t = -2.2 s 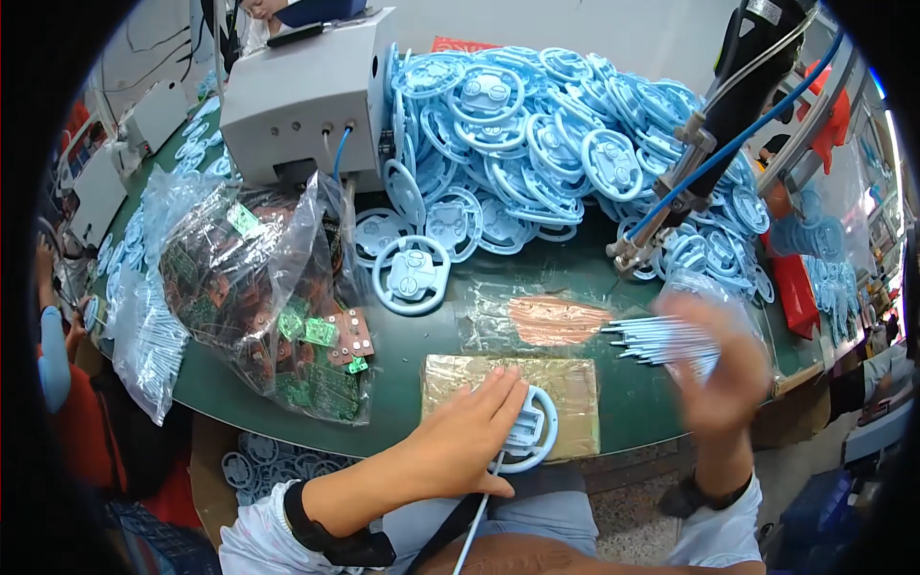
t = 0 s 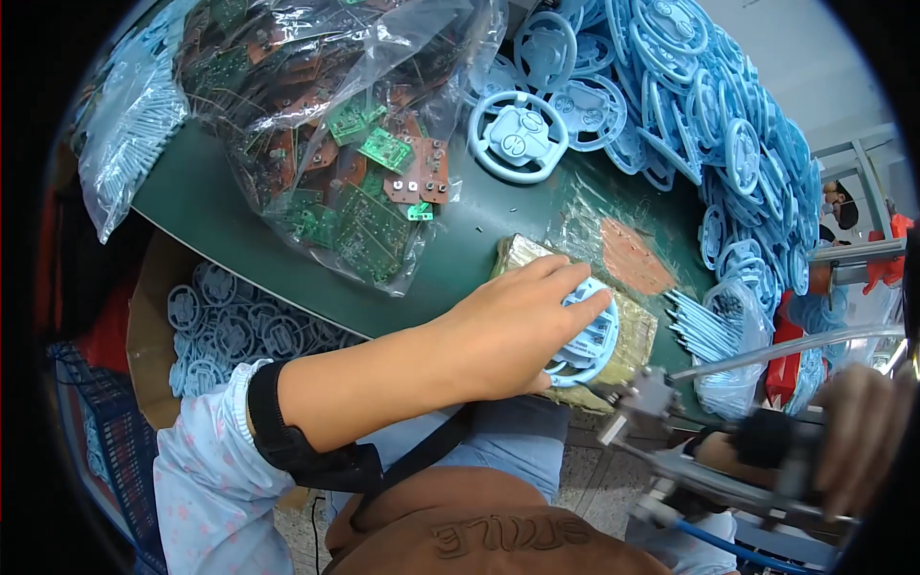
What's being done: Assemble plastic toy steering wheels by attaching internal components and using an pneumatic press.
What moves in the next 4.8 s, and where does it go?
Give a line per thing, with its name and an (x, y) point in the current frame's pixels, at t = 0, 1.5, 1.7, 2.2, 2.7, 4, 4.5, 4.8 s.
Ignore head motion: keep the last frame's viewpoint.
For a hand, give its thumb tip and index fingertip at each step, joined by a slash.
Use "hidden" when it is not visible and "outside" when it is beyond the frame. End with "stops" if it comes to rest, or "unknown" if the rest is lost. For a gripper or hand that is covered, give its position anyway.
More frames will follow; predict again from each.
blue toy steering wheel with rod: (578, 332) (536, 320) (541, 320) (542, 323) (580, 327) (560, 333) stops
black pneumatic screwdriver: (762, 448) (785, 351) (774, 365) (802, 343) (855, 346) hidden hidden hidden
left hand: (536, 372)/(604, 295) (544, 377)/(582, 360) (552, 379)/(585, 363) (538, 369)/(575, 356) (544, 372)/(614, 318) (526, 374)/(562, 258) (522, 371)/(559, 265) (525, 449)/(478, 425)
right hand: (817, 485)/(844, 456) (869, 420)/(875, 389) (837, 440)/(851, 404) (855, 329)/(848, 312) (879, 348)/(878, 301) unknown

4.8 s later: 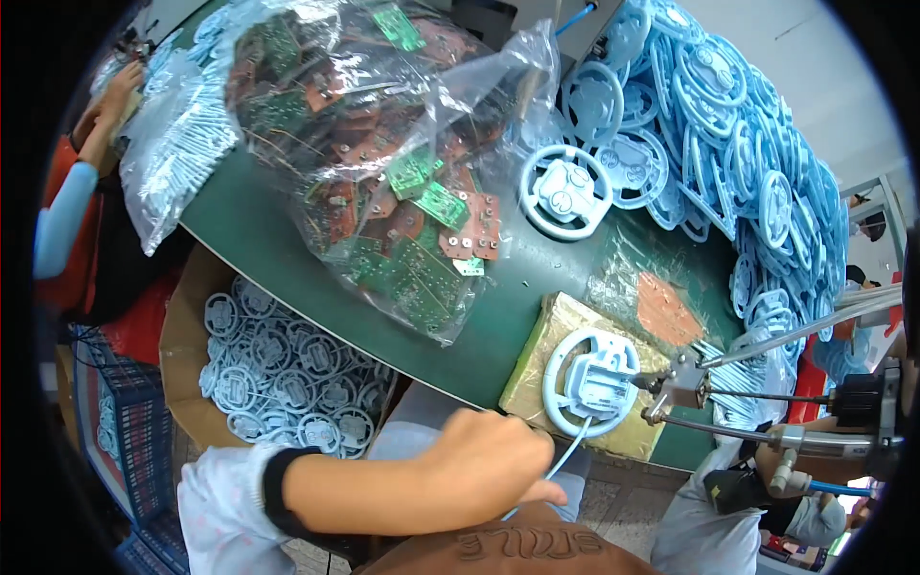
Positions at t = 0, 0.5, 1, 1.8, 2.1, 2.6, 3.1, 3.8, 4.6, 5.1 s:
black pneumatic screwdriver: hidden (828, 371) (879, 263) (808, 223) stops
small brown circuit board: hidden hidden (515, 238) (533, 377) (532, 379) (538, 378) (571, 431) (575, 442) (579, 444) (609, 405)
blue steering wheel back half: hidden hidden hidden (724, 273) (651, 364) (595, 401) (595, 397) (601, 409) (602, 408) (609, 405)
thin blue plastic rod: hidden hidden hidden hidden hidden hidden (693, 403) (655, 428) stops
left hand: (549, 484)/(508, 460) (465, 323)/(495, 289) (510, 263)/(526, 233) (524, 382)/(538, 372) (521, 377)/(537, 368) (528, 373)/(539, 366) (560, 429)/(578, 423) (562, 439)/(583, 431) (567, 443)/(588, 434) (585, 419)/(620, 408)

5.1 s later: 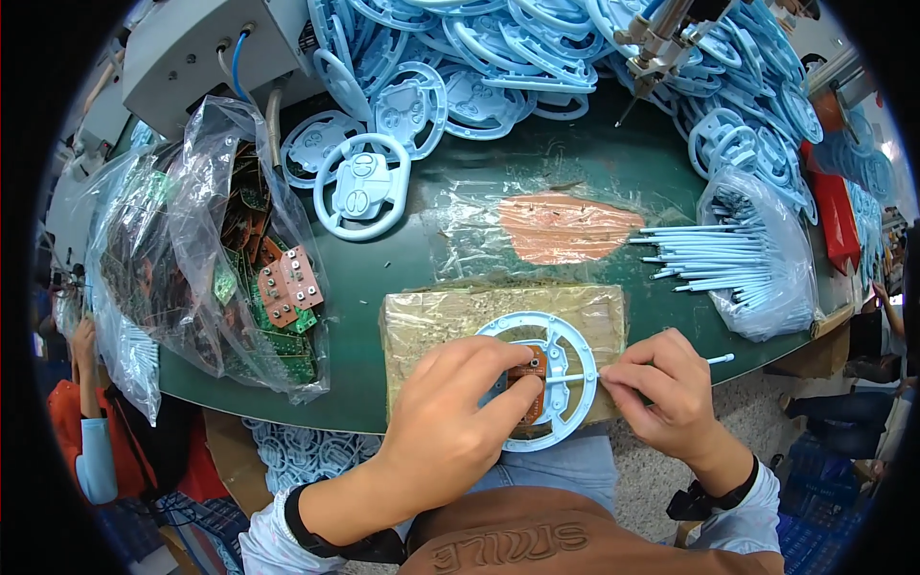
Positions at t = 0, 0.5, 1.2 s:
black pneumatic screwdriver: (676, 26) (676, 26) (767, 15)
left hand: (506, 407)/(535, 384) (522, 416)/(535, 384) (524, 424)/(555, 381)

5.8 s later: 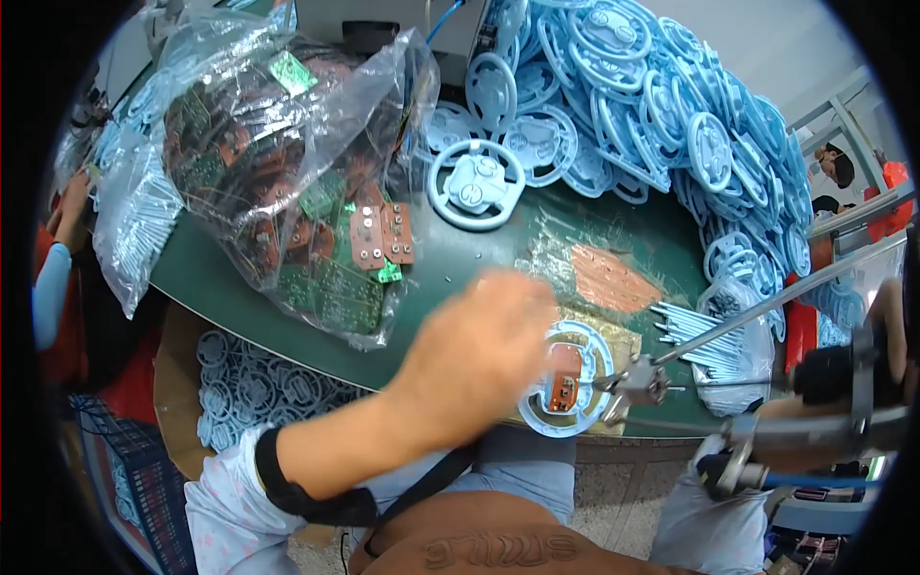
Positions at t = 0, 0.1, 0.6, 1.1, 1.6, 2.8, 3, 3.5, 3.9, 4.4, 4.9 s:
black pneumatic screwdriver: hidden hidden (842, 178) (818, 132) stops
blue steering wheel back half: (565, 378) (565, 378) (565, 378) (565, 378) (574, 393) (549, 299) (539, 296) (577, 324) (597, 340) (567, 347) (545, 360)
thin blue plastic rod: (640, 387) (640, 387) (640, 387) (640, 387) (662, 366) hidden hidden (688, 234) (740, 293) (481, 448) hidden
blue steering wheel front half: (476, 184) (474, 170) (550, 230) (621, 342) (600, 395) (512, 295) (503, 292) (567, 355) (591, 368) (570, 359) (548, 371)
left hand: (553, 369)/(536, 317) (536, 244)/(506, 215) (506, 194)/(529, 185) (531, 313)/(535, 302) (553, 394)/(566, 371) (467, 332)/(470, 297) (454, 322)/(456, 281) (533, 384)/(524, 316) (536, 395)/(535, 314) (554, 384)/(575, 307) (489, 412)/(569, 327)

